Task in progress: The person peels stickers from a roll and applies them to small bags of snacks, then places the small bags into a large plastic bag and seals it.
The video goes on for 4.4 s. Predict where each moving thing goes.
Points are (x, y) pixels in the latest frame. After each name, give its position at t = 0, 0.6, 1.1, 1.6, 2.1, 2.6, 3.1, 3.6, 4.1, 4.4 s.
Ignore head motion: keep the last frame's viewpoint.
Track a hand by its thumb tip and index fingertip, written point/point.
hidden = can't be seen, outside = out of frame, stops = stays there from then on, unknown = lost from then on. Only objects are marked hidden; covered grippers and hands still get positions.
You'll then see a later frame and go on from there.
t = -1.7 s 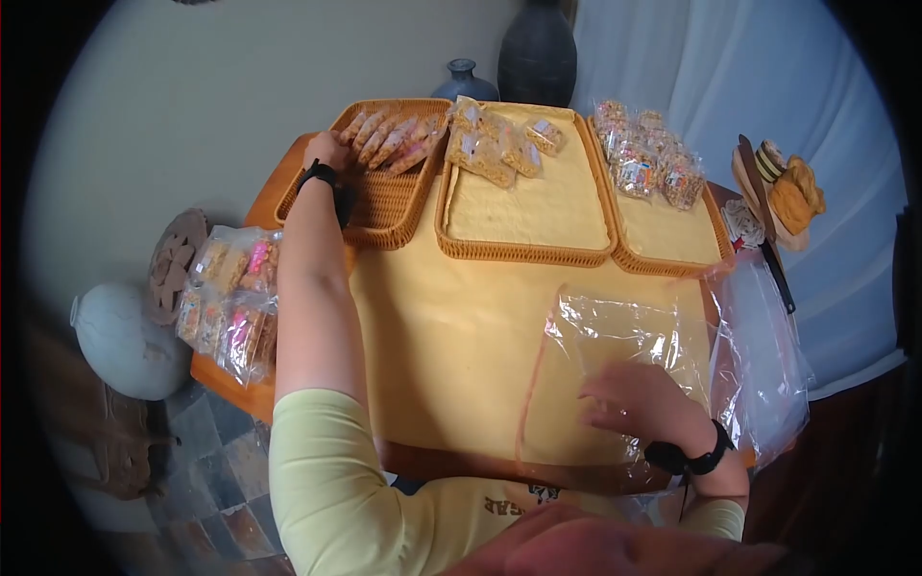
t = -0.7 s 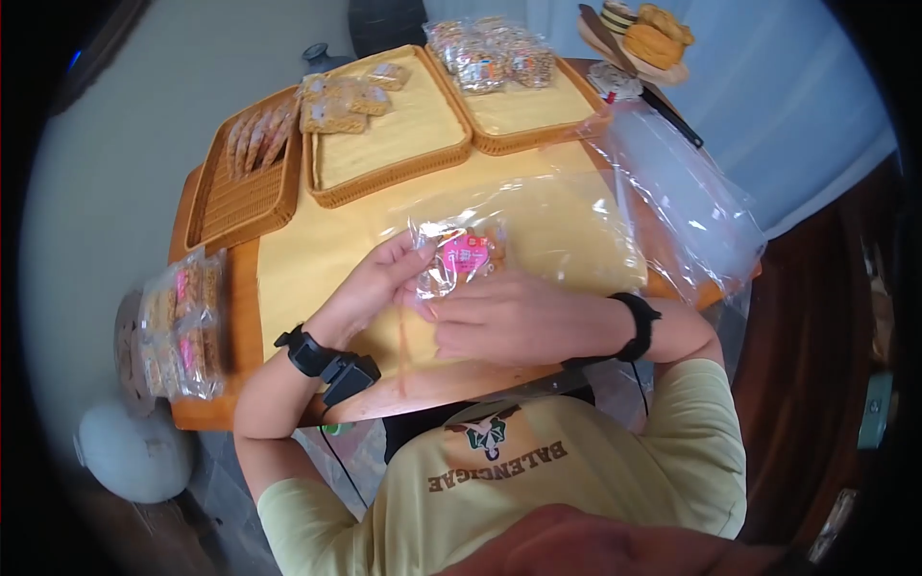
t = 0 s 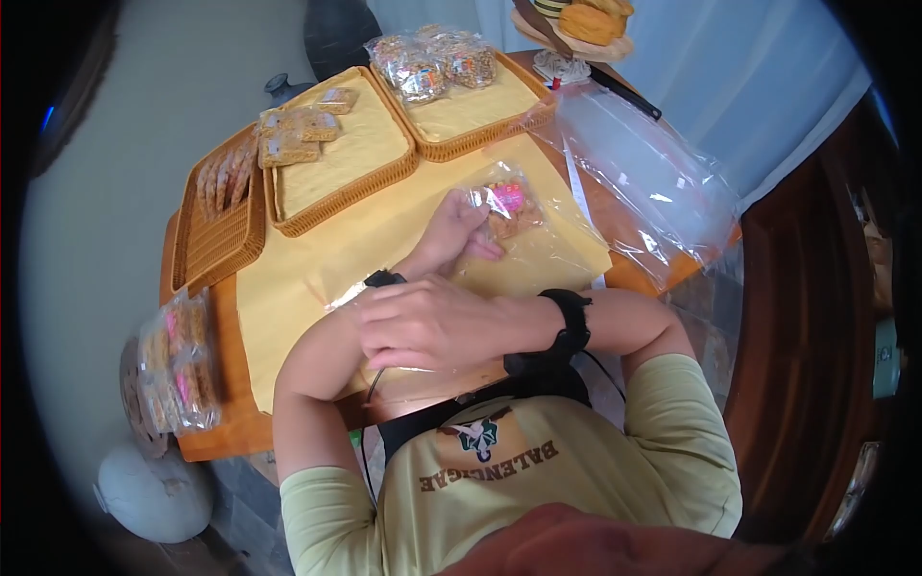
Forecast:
large clear plastic bag: (483, 266) (481, 238) (453, 238) (429, 246) (423, 239) (428, 241) (481, 238) (500, 244) stops
pink-label snack packet: (504, 203) (486, 171) stops
pink-label snack packet: (203, 184) (203, 184) (203, 184) (203, 184) (213, 185) (210, 212) (405, 254) (530, 215) (533, 222) (536, 212)
left hand: (486, 204)/(479, 209) (473, 184)/(463, 177) (445, 187)/(449, 191) (200, 199)/(199, 199) (210, 178)/(199, 184) (195, 210)/(191, 201) (376, 255)/(384, 260) (500, 221)/(502, 219) (520, 250)/(536, 244) (514, 241)/(529, 233)
right hand: (376, 364)/(384, 345) (382, 294)/(394, 282) (394, 276)/(401, 266) (391, 312)/(388, 296) (396, 314)/(414, 305) (397, 299)/(407, 293) (391, 297)/(395, 289) (389, 311)/(403, 299) (393, 325)/(403, 309) (390, 332)/(400, 316)

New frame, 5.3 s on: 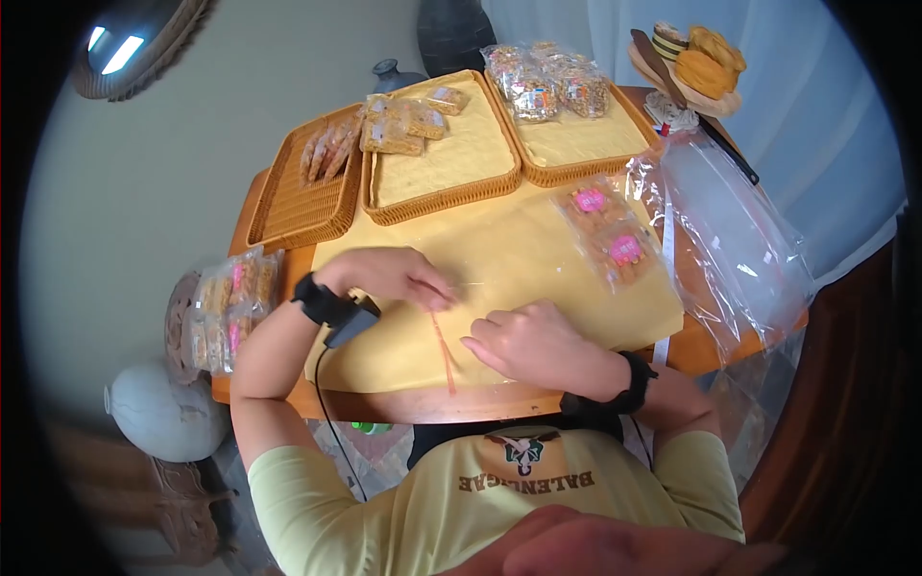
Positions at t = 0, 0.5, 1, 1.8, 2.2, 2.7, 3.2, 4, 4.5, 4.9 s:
large clear plastic bag: (555, 288) (550, 273) (547, 282) (582, 295) (579, 298) (586, 304) (588, 305) (588, 297) (574, 297) (581, 292)
yellow rectangular snack packet: (422, 122) (425, 121) (412, 118) (578, 295) (629, 309) (651, 326) stops
left hand: (437, 290)/(455, 289) (423, 105)/(408, 103) (418, 115)/(399, 102) (566, 269)/(582, 271) (621, 291)/(633, 291) (624, 326)/(653, 304) (618, 334)/(657, 295) (568, 327)/(602, 317) (458, 127)/(461, 119) (540, 108)/(530, 77)
right hand: (469, 348)/(494, 343) (472, 348)/(495, 345) (477, 343)/(500, 343) (480, 357)/(502, 350) (472, 374)/(493, 370) (466, 381)/(489, 374) (470, 388)/(490, 377) (492, 396)/(507, 385) (494, 379)/(508, 372) (506, 373)/(513, 363)

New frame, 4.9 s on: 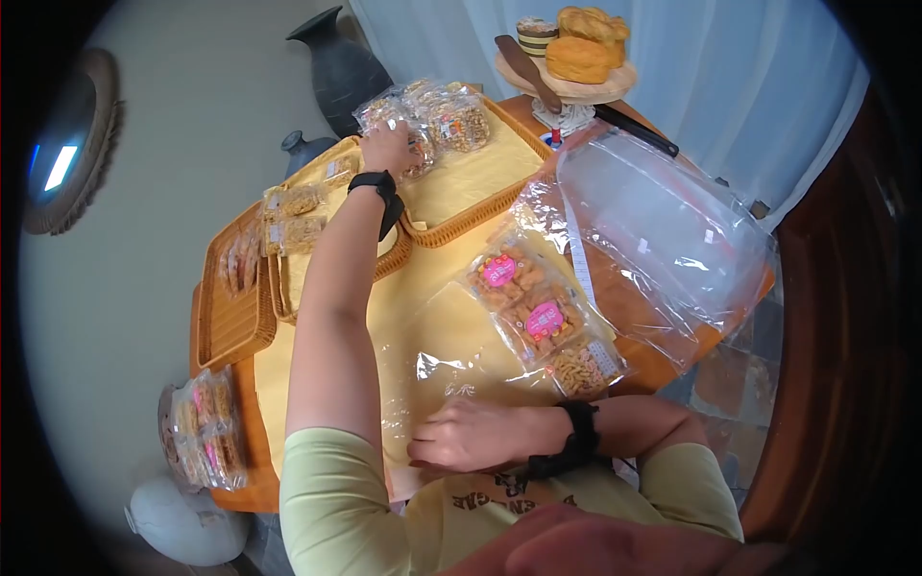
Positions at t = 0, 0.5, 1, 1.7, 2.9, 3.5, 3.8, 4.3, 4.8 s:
large clear plastic bag: (483, 360) (472, 365) (450, 394) (474, 362) (499, 346) (474, 367) (475, 377) (487, 372) (487, 369)
round nut snack packet: (412, 147) (343, 190) (370, 423) (461, 297) stops
round nut snack packet: (462, 124) (462, 124) (462, 124) (462, 124) (465, 125) (297, 380) (359, 428) (480, 373) (467, 356)
left hand: (418, 160)/(401, 129) (346, 190)/(320, 183) (341, 414)/(360, 404) (442, 329)/(447, 296) (460, 137)/(445, 125) (287, 391)/(288, 393) (337, 435)/(340, 441) (446, 366)/(454, 376) (433, 373)/(454, 375)
right hand: (425, 458)/(429, 448) (418, 461)/(436, 450) (420, 470)/(438, 461) (406, 473)/(424, 458) (418, 468)/(420, 459) (416, 468)/(434, 458) (415, 476)/(433, 465) (421, 478)/(428, 472) (424, 477)/(427, 471)

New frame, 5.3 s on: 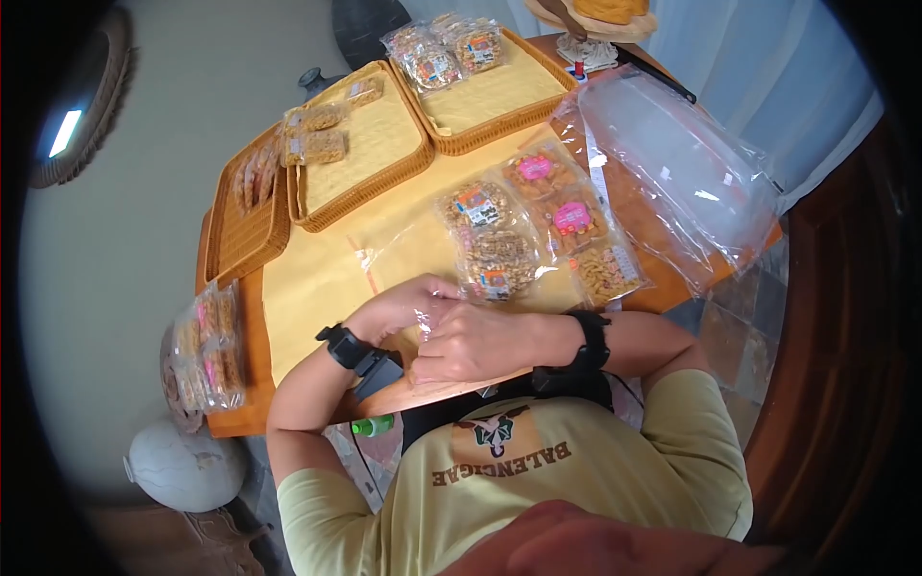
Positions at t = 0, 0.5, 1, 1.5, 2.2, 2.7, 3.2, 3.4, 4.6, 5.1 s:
large clear plastic bag: (501, 259) (488, 261) (476, 261) (486, 255) (476, 276) (490, 274) (492, 277) (494, 275) stops
yellow rectangular snack packet: (323, 147) (323, 147) (322, 147) (325, 139) (413, 330) (466, 297) (476, 291) (508, 299) (545, 307) (546, 302)
left hand: (462, 317)/(475, 311) (455, 312)/(437, 326) (316, 149)/(295, 156) (319, 136)/(313, 151) (392, 323)/(387, 321) (440, 301)/(441, 295) (440, 303)/(453, 289) (468, 307)/(483, 299) (476, 323)/(507, 300) (482, 310)/(505, 286)
right hand: (432, 372)/(440, 364) (429, 377)/(437, 364) (432, 377)/(440, 364) (448, 374)/(448, 366) (432, 378)/(440, 371) (435, 382)/(438, 373) (436, 380)/(439, 371) (436, 388)/(443, 376) (445, 395)/(444, 385) (465, 400)/(446, 388)

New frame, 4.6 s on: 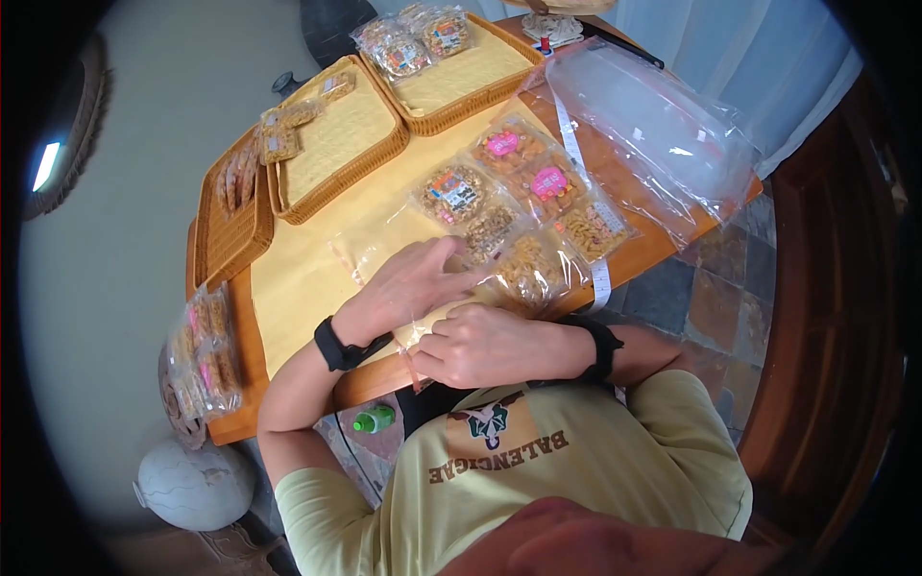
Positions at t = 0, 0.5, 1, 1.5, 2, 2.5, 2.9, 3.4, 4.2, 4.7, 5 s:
yellow rectangular snack packet: (530, 269) (531, 265) (540, 267) (543, 269) (490, 282) (489, 305) (507, 293) (542, 283) (545, 288) (555, 288) (560, 277)
left hand: (462, 291)/(491, 264) (467, 277)/(487, 250) (501, 297)/(555, 256) (509, 284)/(567, 240) (483, 326)/(498, 261) (500, 328)/(502, 266) (477, 321)/(491, 268) (493, 307)/(505, 278) (507, 322)/(552, 285) (495, 362)/(534, 327) (507, 357)/(545, 322)
right hand: (437, 365)/(435, 354) (458, 367)/(437, 356) (577, 292)/(590, 226) (572, 300)/(579, 231) (570, 306)/(573, 236) (495, 372)/(464, 330) (474, 369)/(464, 356) (472, 376)/(464, 364) (486, 393)/(475, 381) (483, 390)/(475, 382) (488, 395)/(480, 391)

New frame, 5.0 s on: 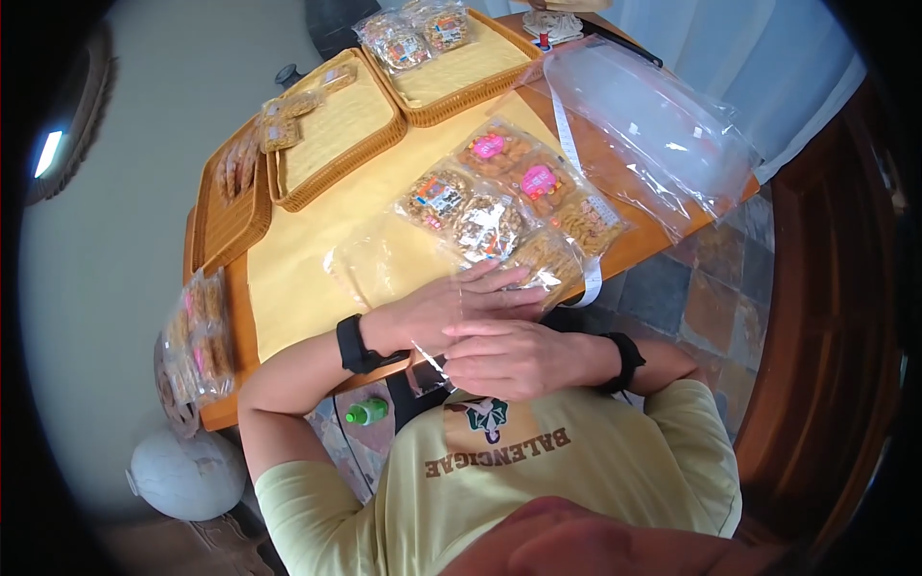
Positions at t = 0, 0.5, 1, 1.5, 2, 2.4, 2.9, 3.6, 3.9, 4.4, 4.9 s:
large clear plastic bag: (475, 242) (474, 252) (450, 255) (398, 330) (430, 319) (426, 309) (436, 293) (430, 273) (423, 266) stops
pink-label snack packet: (490, 150) (490, 150) (451, 168) (350, 275) (354, 286) (354, 290) (362, 273) (362, 247) (360, 241) stops
pink-label snack packet: (539, 183) (539, 183) (531, 187) (438, 244) (430, 252) (427, 257) (433, 249) (423, 229) (419, 222) stops
yellow rectangular snack packet: (588, 225) (588, 225) (588, 218) (501, 232) (491, 228) (488, 235) (494, 227) (483, 212) (478, 205) stops
round nut snack packet: (439, 197) (439, 197) (404, 228) (353, 344) (376, 353) (377, 355) (387, 343) (383, 318) (379, 309) (389, 306) (389, 306)
round nut snack packet: (488, 228) (488, 228) (473, 250) (424, 322) (441, 330) (441, 334) (451, 326) (442, 300) (436, 291) stops
yellow rectangular snack packet: (547, 265) (548, 264) (546, 267) (495, 299) (502, 298) (503, 308) (512, 297) (500, 276) (495, 268) stops
left hand: (494, 345)/(533, 312) (392, 357)/(417, 339) (332, 270)/(341, 213) (368, 357)/(381, 325) (393, 405)/(388, 392) (364, 370)/(368, 389) (364, 347)/(360, 373) (353, 312)/(348, 339) (345, 313)/(335, 321) (410, 370)/(412, 295) (363, 345)/(404, 298)
right hand: (472, 382)/(463, 377) (500, 389)/(449, 334) (498, 335)/(479, 315) (510, 381)/(498, 357) (531, 367)/(517, 348) (537, 324)/(547, 335) (554, 297)/(559, 310) (531, 265)/(555, 285) (530, 252)/(553, 273) (536, 252)/(551, 262) (555, 276)/(501, 253)

